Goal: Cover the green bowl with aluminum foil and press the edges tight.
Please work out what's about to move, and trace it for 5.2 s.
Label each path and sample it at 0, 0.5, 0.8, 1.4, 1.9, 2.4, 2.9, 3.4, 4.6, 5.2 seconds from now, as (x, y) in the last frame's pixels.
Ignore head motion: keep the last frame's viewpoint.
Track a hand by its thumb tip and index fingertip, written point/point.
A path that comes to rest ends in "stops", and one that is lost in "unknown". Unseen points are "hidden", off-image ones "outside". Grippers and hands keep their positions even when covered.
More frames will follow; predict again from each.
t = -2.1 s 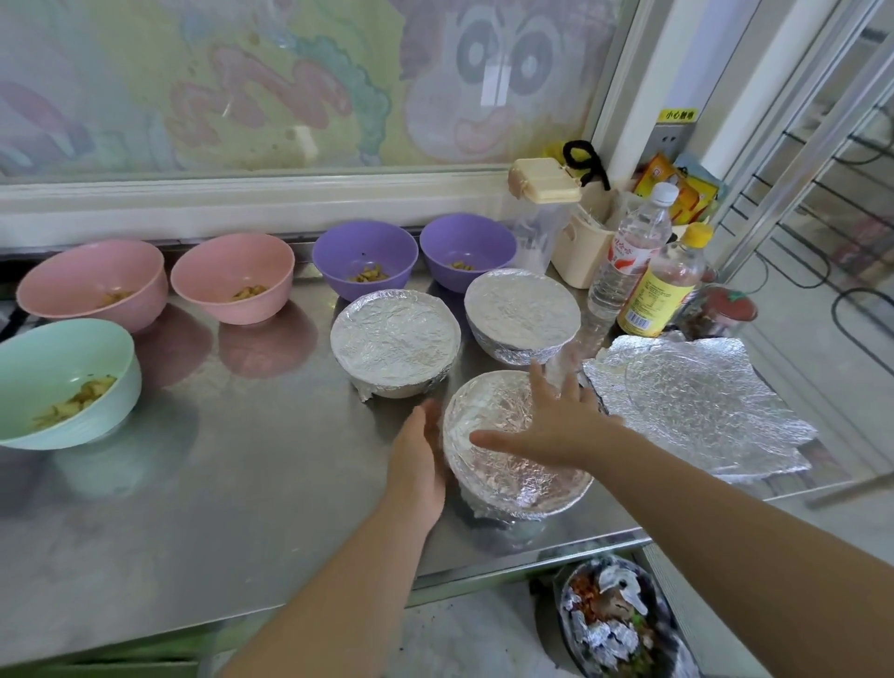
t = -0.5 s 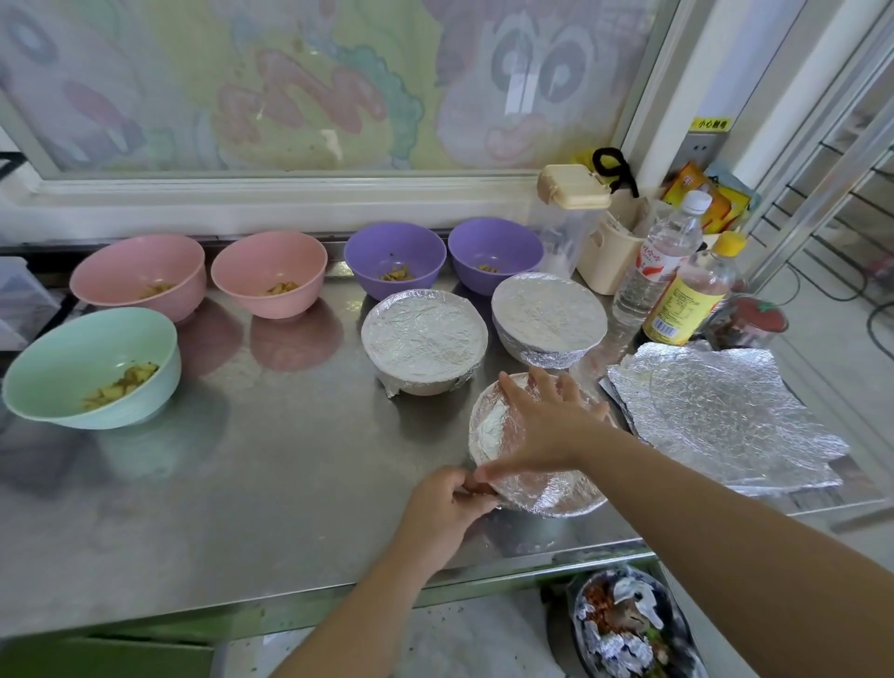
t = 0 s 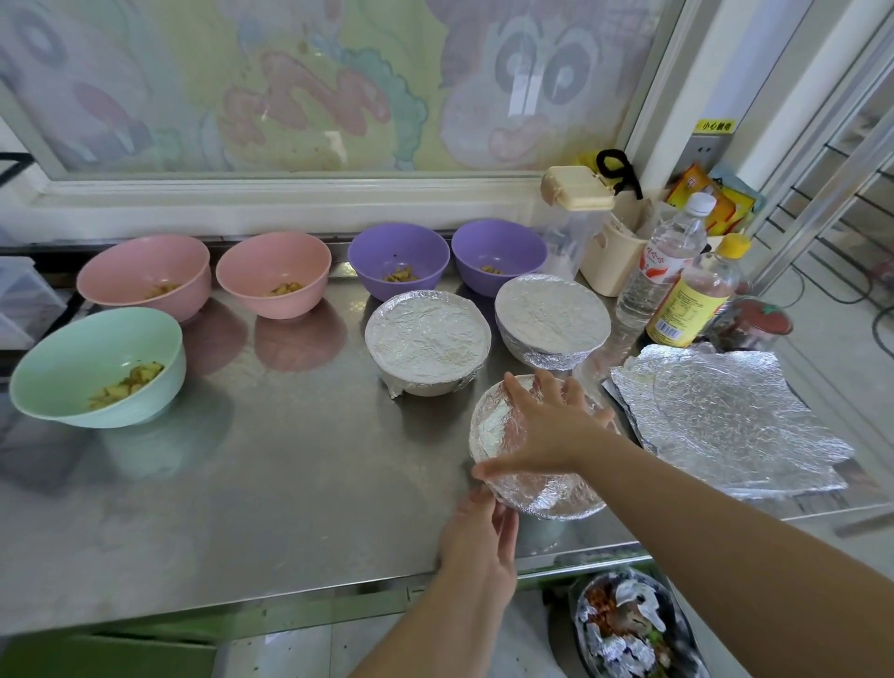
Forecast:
foil-covered green bowl: (542, 447) (542, 448) (542, 449) (541, 450) (541, 450) (542, 450) (543, 452) (537, 446) (544, 444) (557, 437)
left hand: (499, 490)/(500, 489) (464, 474)/(487, 488) (460, 459)/(478, 491) (464, 446)/(487, 451) (457, 399)/(517, 423) (461, 391)/(525, 425) (489, 400)/(504, 429) (462, 400)/(488, 410) (493, 471)/(481, 424) (490, 429)/(490, 408)
right hand: (475, 476)/(507, 375) (473, 472)/(511, 375) (469, 472)/(512, 376) (469, 470)/(514, 374) (470, 470)/(512, 375) (467, 469)/(514, 373) (462, 466)/(515, 374) (486, 450)/(549, 374) (590, 481)/(568, 489) (602, 470)/(576, 477)

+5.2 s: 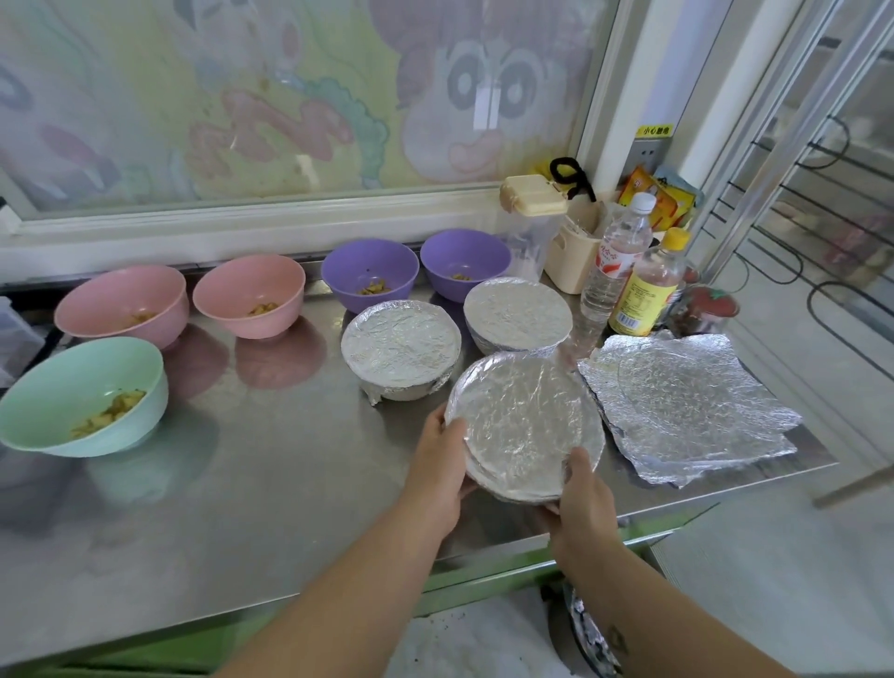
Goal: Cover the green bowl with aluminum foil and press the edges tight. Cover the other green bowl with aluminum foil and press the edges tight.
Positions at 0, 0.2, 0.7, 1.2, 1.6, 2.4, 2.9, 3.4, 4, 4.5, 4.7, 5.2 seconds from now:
foil-covered green bowl: (525, 426) (510, 342) (251, 349) (271, 376) (270, 364) stops
green bowl with diced food: (84, 397) (84, 397) (84, 397) (84, 397) (84, 397) (90, 398) (169, 272) (521, 376) (547, 423) (548, 425) (547, 427) (558, 434)
aluminum foil sheet: (686, 403) (686, 403) (686, 403) (686, 403) (686, 403) (686, 403) (686, 403) (686, 403) (671, 415) (666, 408) (661, 392) (618, 330)
left hand: (464, 425)/(463, 405) (439, 354)/(442, 329) (200, 384)/(206, 360) (227, 401)/(240, 397) (213, 379)/(226, 375) (87, 448)/(104, 443) (148, 349)/(163, 316) (454, 403)/(477, 392) (481, 441)/(497, 437) (483, 440)/(500, 436) (491, 413)/(475, 400) (570, 331)/(571, 352)
right hand: (571, 454)/(549, 463) (572, 371)/(548, 373) (325, 355)/(309, 362) (324, 388)/(309, 397) (302, 385)/(307, 404) (146, 398)/(144, 400) (239, 290)/(241, 254) (613, 353)/(593, 381) (628, 473)/(633, 419) (654, 447)/(635, 435) (668, 419)/(653, 414) (666, 355)/(665, 358)

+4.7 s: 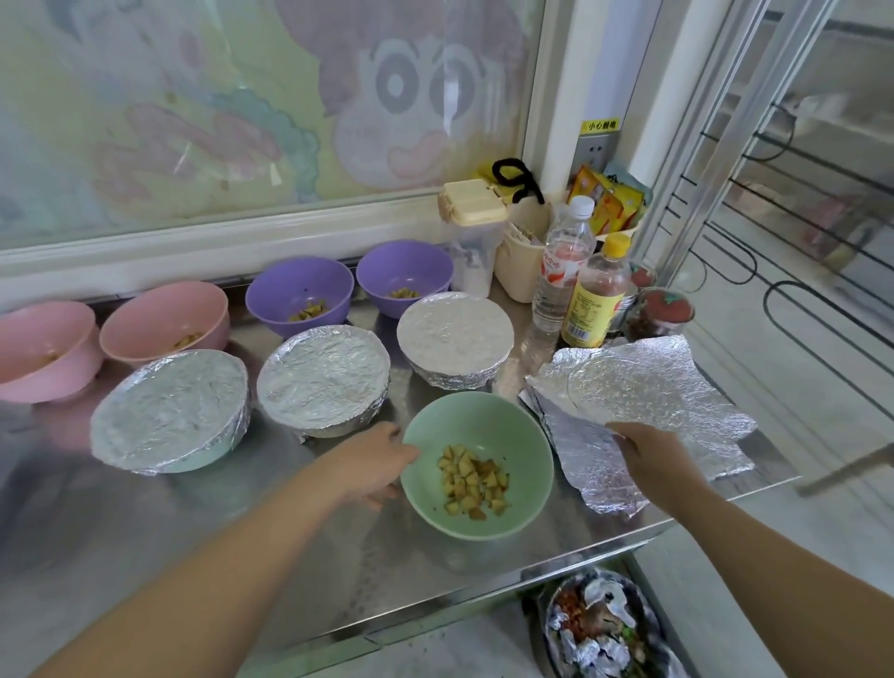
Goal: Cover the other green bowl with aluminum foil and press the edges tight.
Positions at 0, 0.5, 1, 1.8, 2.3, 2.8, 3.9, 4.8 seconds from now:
green bowl with diced food: (476, 466) (471, 486) (471, 486) hidden hidden hidden (455, 488) (453, 490)
aluminum foil sheet: (636, 391) (586, 332) (483, 419) (449, 467) (457, 476) (465, 485) (486, 494) (490, 504)
left hand: (418, 452)/(407, 434) (488, 363)/(498, 382) (424, 437)/(431, 440) (347, 457)/(336, 434) (460, 536)/(442, 440) (459, 578)/(432, 435) (388, 453)/(402, 431) (386, 452)/(401, 428)
right hand: (622, 438)/(607, 432) (599, 381)/(599, 384) (450, 520)/(442, 484) (479, 472)/(502, 414) (446, 495)/(455, 427) (442, 481)/(475, 409) (491, 419)/(498, 454) (429, 417)/(426, 425)

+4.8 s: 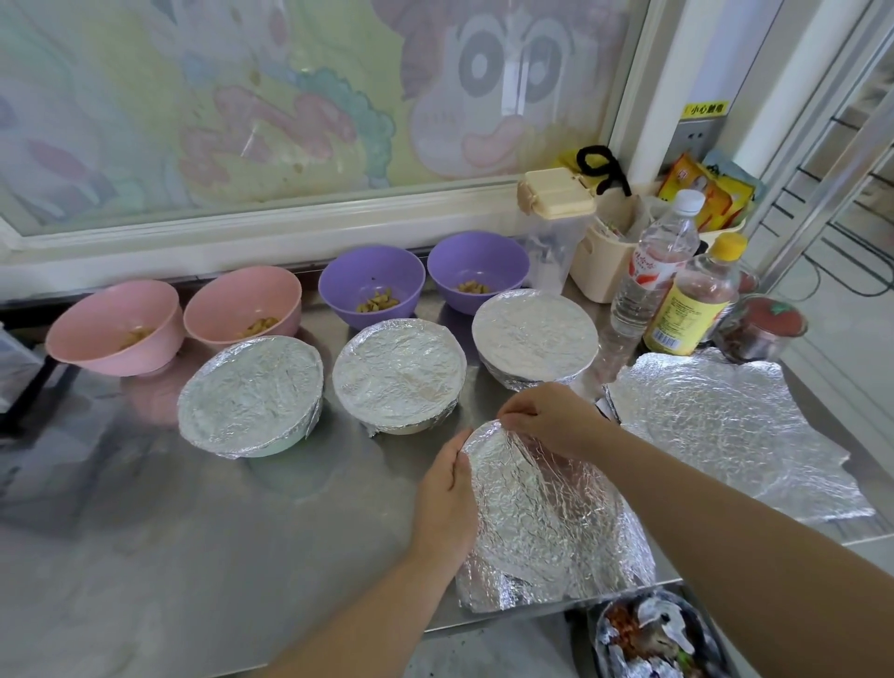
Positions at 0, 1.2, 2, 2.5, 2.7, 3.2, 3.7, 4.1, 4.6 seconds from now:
left hand: (461, 456)/(476, 431) (455, 467)/(461, 441) (571, 533)/(544, 460) (588, 588)/(547, 493) (584, 588)/(546, 491) (567, 607)/(530, 474) (457, 476)/(451, 447) (455, 479)/(459, 449) (465, 463)/(482, 443)
right hand: (504, 422)/(500, 430) (602, 472)/(607, 441) (542, 427)/(534, 397) (536, 437)/(535, 398) (535, 438)/(536, 397) (548, 446)/(558, 411) (563, 428)/(549, 415) (564, 429)/(548, 417) (488, 434)/(477, 428)

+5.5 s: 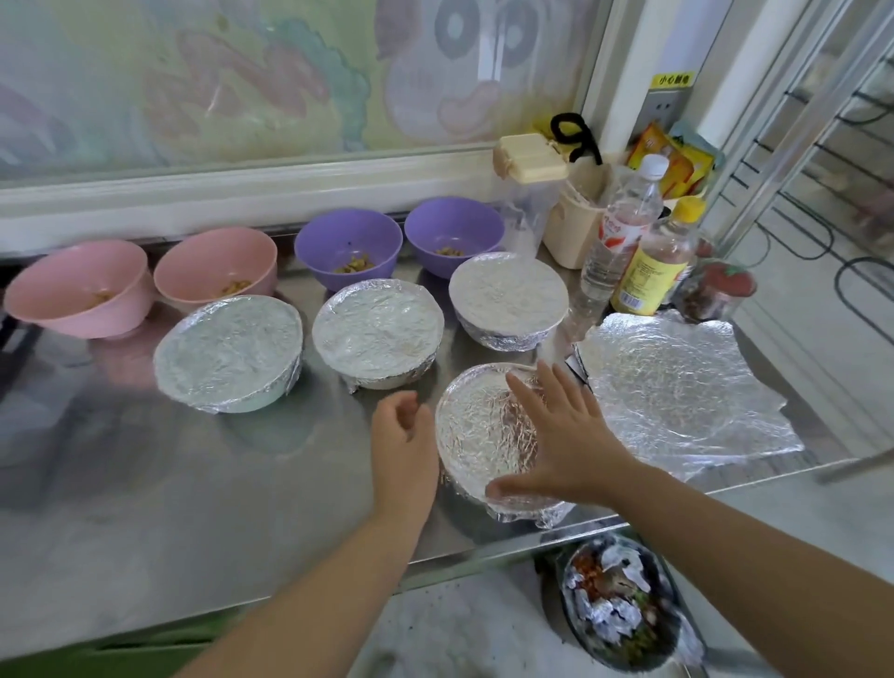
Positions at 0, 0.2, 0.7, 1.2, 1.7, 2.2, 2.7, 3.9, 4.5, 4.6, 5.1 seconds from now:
left hand: (425, 409)/(418, 396) (434, 467)/(440, 474) (458, 488)/(458, 498) (461, 495)/(467, 489) (467, 496)/(467, 503) (465, 473)/(442, 471) (464, 493)/(457, 477) (448, 478)/(459, 480) (441, 490)/(454, 456) (435, 497)/(449, 465) (487, 518)/(458, 485)
right hand: (485, 493)/(511, 372) (465, 490)/(482, 364) (465, 492)/(480, 366) (465, 493)/(479, 366) (466, 493)/(479, 366) (456, 475)/(494, 357) (445, 460)/(487, 358) (445, 457)/(491, 359) (435, 424)/(511, 348) (436, 449)/(488, 352) (438, 461)/(482, 362)

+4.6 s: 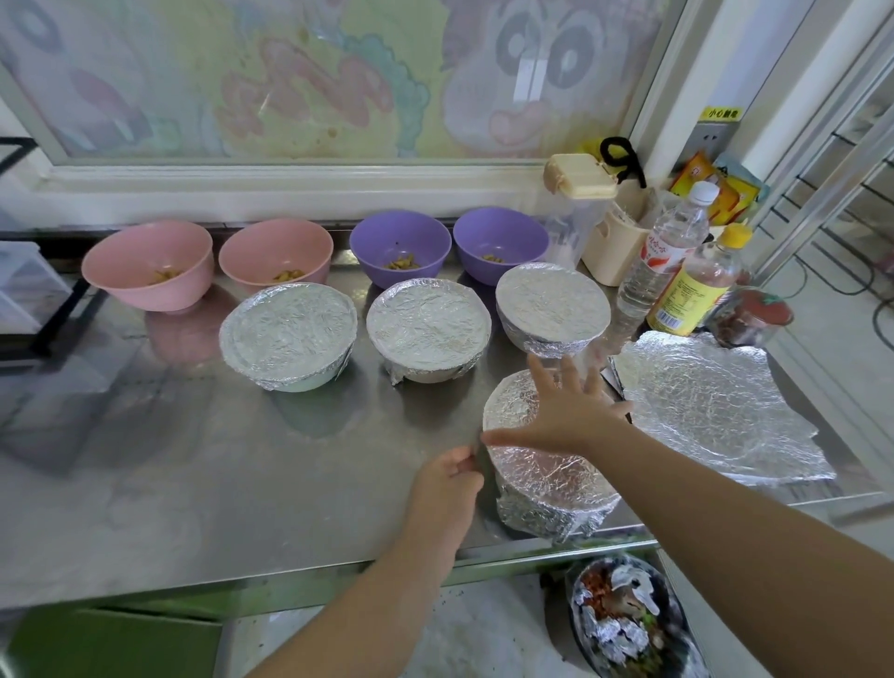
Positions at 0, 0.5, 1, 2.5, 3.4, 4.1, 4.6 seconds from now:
left hand: (477, 487)/(492, 457) (527, 512)/(499, 478) (523, 510)/(506, 495) (522, 487)/(524, 492) (462, 421)/(510, 424) (457, 412)/(494, 397) (458, 393)/(513, 390)
right hand: (482, 441)/(531, 356) (486, 451)/(523, 364) (484, 453)/(523, 363) (483, 451)/(527, 364) (481, 451)/(525, 366) (475, 436)/(528, 368) (480, 415)/(547, 364)

